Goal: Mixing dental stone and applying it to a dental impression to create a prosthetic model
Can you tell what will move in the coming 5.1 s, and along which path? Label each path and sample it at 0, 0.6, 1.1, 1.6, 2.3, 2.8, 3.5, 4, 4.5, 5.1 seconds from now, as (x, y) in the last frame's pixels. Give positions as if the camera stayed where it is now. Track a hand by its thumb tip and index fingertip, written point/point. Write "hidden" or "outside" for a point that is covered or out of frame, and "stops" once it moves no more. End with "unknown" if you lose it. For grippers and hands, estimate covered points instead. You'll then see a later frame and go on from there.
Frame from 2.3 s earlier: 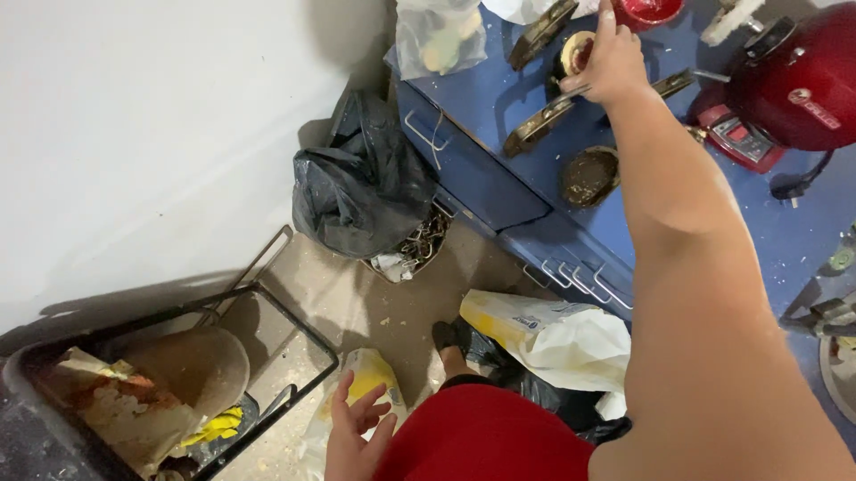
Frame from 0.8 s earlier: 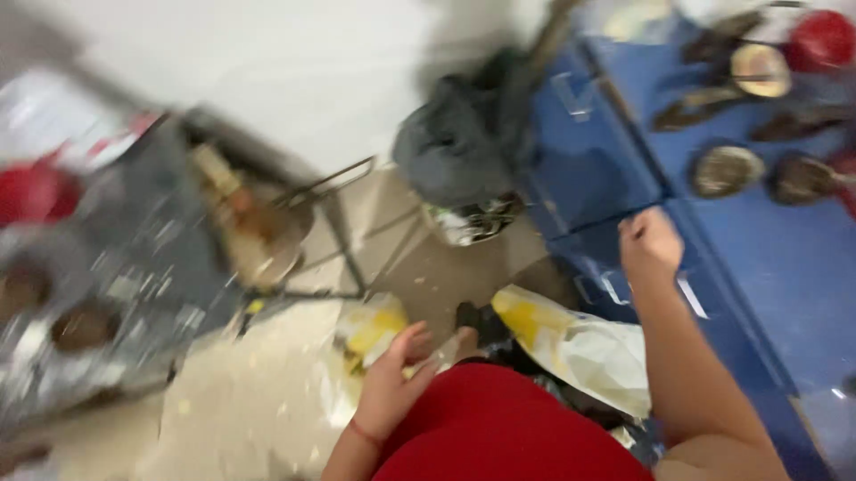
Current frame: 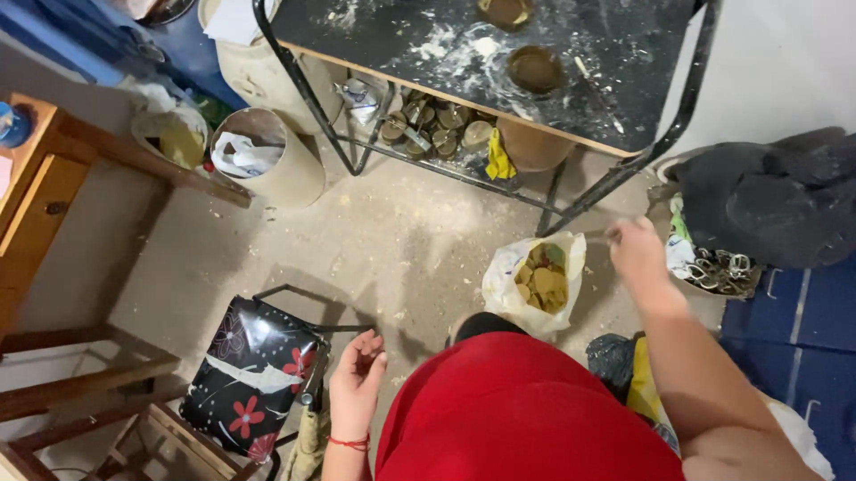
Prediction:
dark brass flask ring: (536, 69) (528, 71) (474, 60) (455, 43) stops
green spatula: hidden outside outside outside outside (455, 3) (464, 41) outside outside outside
white-rimmed canister of beige powder: hidden hidden outside outside outside outside outside outside (354, 3) (355, 1)
left hand: (382, 358)/(371, 335) (324, 249)/(320, 235) (349, 120)/(350, 106) (342, 62)/(353, 48) outside outside outside outside outside outside
right hand: (614, 239)/(609, 236) (512, 89)/(550, 21) (461, 65)/(488, 3) (430, 28)/outside outside (433, 26)/(436, 34) (453, 80)/(464, 70) outside outside outside

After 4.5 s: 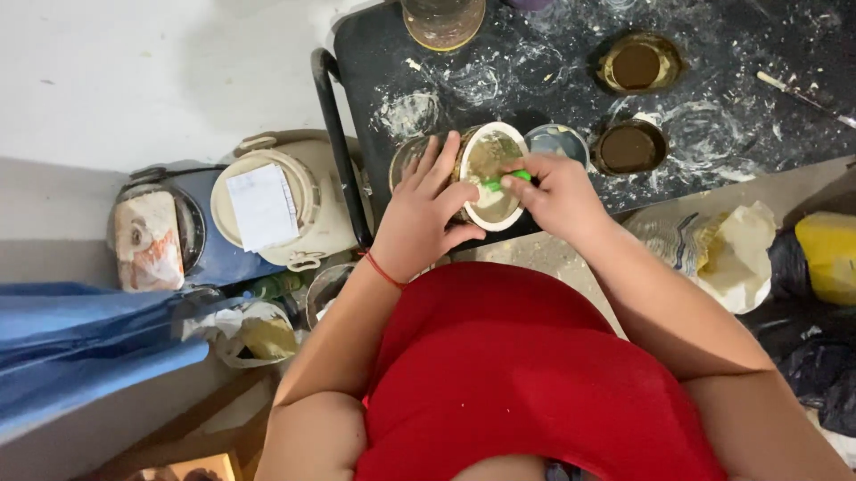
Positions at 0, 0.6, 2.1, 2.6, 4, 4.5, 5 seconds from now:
green spatula: (506, 180) (526, 180) (516, 192) (575, 166) (517, 192) (593, 156) (607, 154)
right hand: (504, 182)/(501, 172) (555, 165)/(547, 162) (534, 183)/(528, 178) (620, 158)/(610, 149) (541, 181)/(535, 177) (637, 149)/(628, 140) (621, 178)/(628, 168)

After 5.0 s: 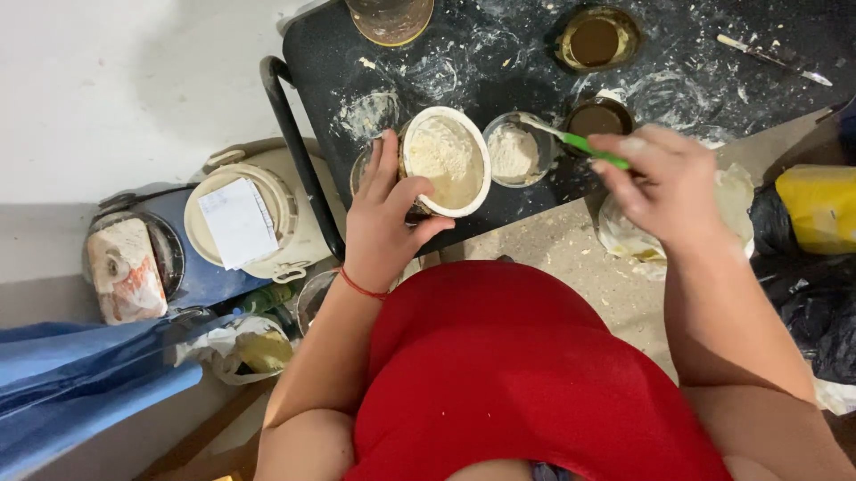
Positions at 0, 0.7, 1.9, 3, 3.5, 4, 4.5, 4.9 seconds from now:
green spatula: (572, 139) (479, 193) (566, 147) (483, 184) (573, 136) (559, 154) (556, 162) (556, 162)
white-rimmed canister of beige powder: (428, 163) (440, 178) (425, 162) (436, 175) (436, 162) (413, 164) (337, 89) (303, 19)
left hand: (453, 219)/(428, 188) (474, 236)/(456, 207) (451, 219)/(422, 188) (469, 229)/(445, 201) (467, 220)/(440, 193) (431, 218)/(395, 197) (350, 130)/(310, 120) (316, 64)/(275, 49)
right hand: (590, 162)/(596, 151) (494, 182)/(485, 179) (583, 155)/(580, 143) (510, 168)/(501, 163) (616, 127)/(602, 123) (573, 165)/(570, 152) (618, 162)/(612, 139) (602, 136)/(605, 128)

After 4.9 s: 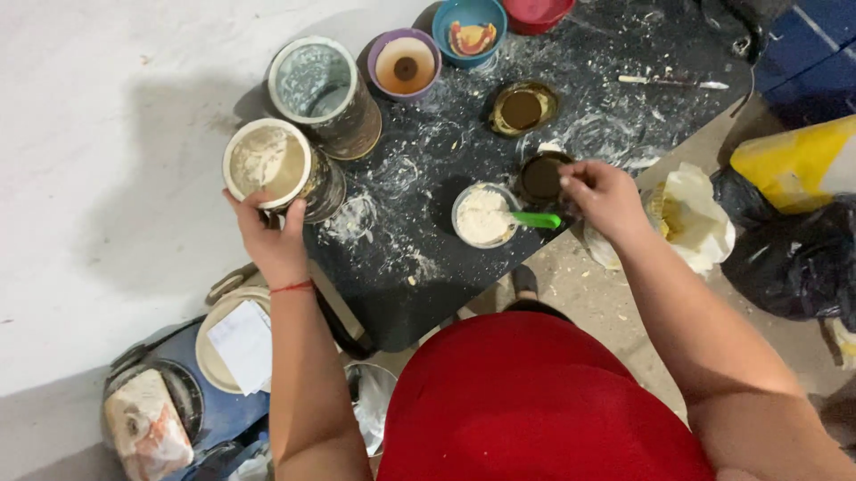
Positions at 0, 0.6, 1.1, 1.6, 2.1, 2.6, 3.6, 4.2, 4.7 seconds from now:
clear plastic mixing cup: (486, 215) (486, 215) (486, 215) (486, 215) (486, 215) (486, 215) (481, 220) (464, 224) (466, 224)
pink and yellow denture model: (471, 37) (469, 46) (474, 39) (471, 15) (470, 32) (470, 42) stops
red plastic bowl: (538, 11) (538, 11) (538, 11) (538, 11) (538, 11) (538, 11) (560, 15) (523, 176) (520, 188)
left hand: (299, 199)/(262, 198) (473, 302)/(460, 290) (488, 307)/(482, 299) (492, 305)/(488, 296) (493, 307)/(490, 300) (491, 308)/(486, 299) (466, 247)/(444, 234) (436, 237)/(429, 214) (451, 291)/(436, 263)
right hand: (559, 187)/(559, 180) (464, 34)/(452, 18) (474, 37)/(449, 24) (472, 22)/outside (460, 20)/(459, 1) (474, 5)/outside (582, 51)/(597, 37) (548, 213)/(560, 194) (541, 216)/(552, 201)

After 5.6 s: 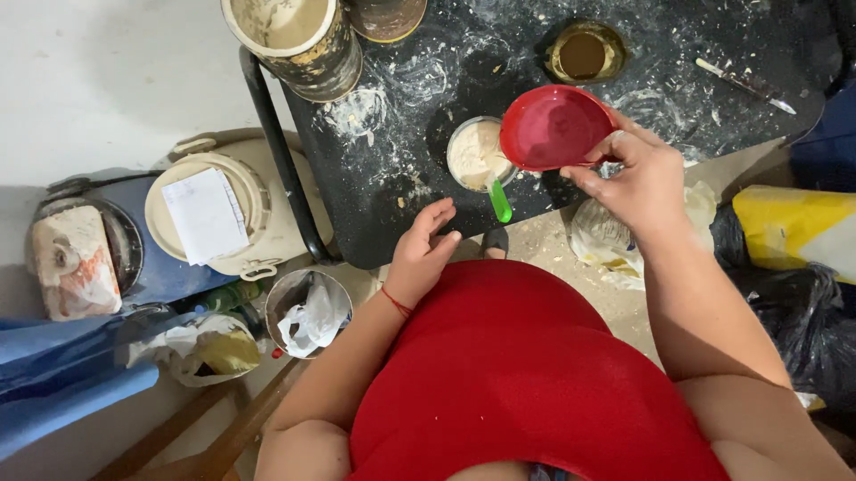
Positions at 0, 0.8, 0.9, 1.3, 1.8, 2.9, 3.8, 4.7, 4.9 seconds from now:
green spatula: (498, 195) (498, 195) (498, 195) (498, 195) (498, 195) (515, 176) (527, 147) (516, 148) (530, 140)
red plastic bowl: (556, 128) (619, 53) (649, 13) outside outside hidden hidden hidden hidden
left hand: (457, 233)/(451, 200) (448, 233)/(449, 214) (445, 234)/(449, 218) (438, 237)/(439, 225) (451, 226)/(452, 212) (499, 192)/(467, 121) (497, 187)/(470, 123) stops
right hand: (566, 165)/(587, 156) (612, 100)/(632, 94) (638, 62)/(661, 64) outside (622, 61)/(628, 31) (501, 180)/(498, 174) (511, 153)/(510, 152) (498, 153)/(498, 155) (514, 144)/(512, 148)

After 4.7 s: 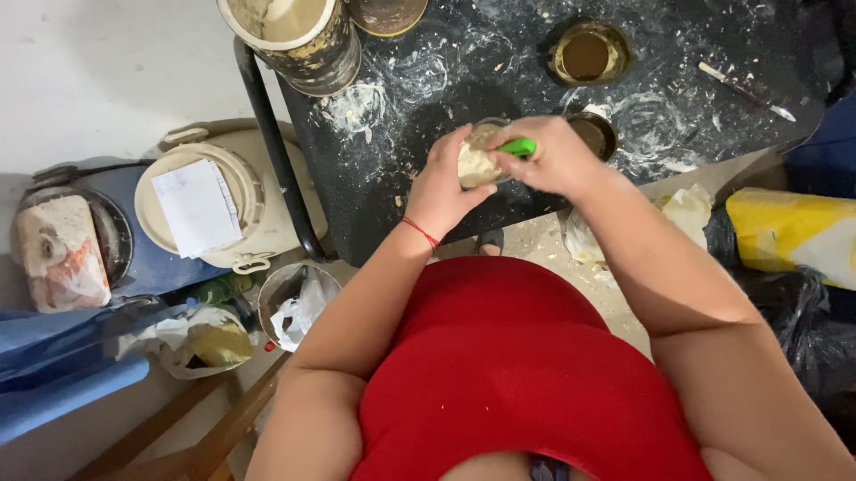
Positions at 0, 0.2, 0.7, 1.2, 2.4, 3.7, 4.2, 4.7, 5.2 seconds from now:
green spatula: (514, 148) (528, 140) (524, 134) (510, 139) (509, 167) (580, 272) (738, 313) (781, 296) (798, 290)
clear plastic mixing cup: (483, 154) (487, 153) (486, 153) (483, 154) (486, 153) (556, 223) (744, 267) (797, 259) (808, 255)
left hand: (494, 184)/(468, 125) (493, 188)/(467, 122) (492, 186)/(470, 127) (490, 183)/(469, 129) (494, 187)/(467, 124) (543, 264)/(550, 179) (708, 292)/(744, 238) (780, 281)/(814, 241) (778, 272)/(822, 237)
right hand: (496, 155)/(496, 157) (512, 147)/(510, 150) (503, 141)/(501, 139) (491, 146)/(488, 145) (484, 176)/(489, 169) (574, 278)/(590, 256) (740, 318)/(762, 299) (792, 298)/(800, 293) (816, 289)/(817, 283)

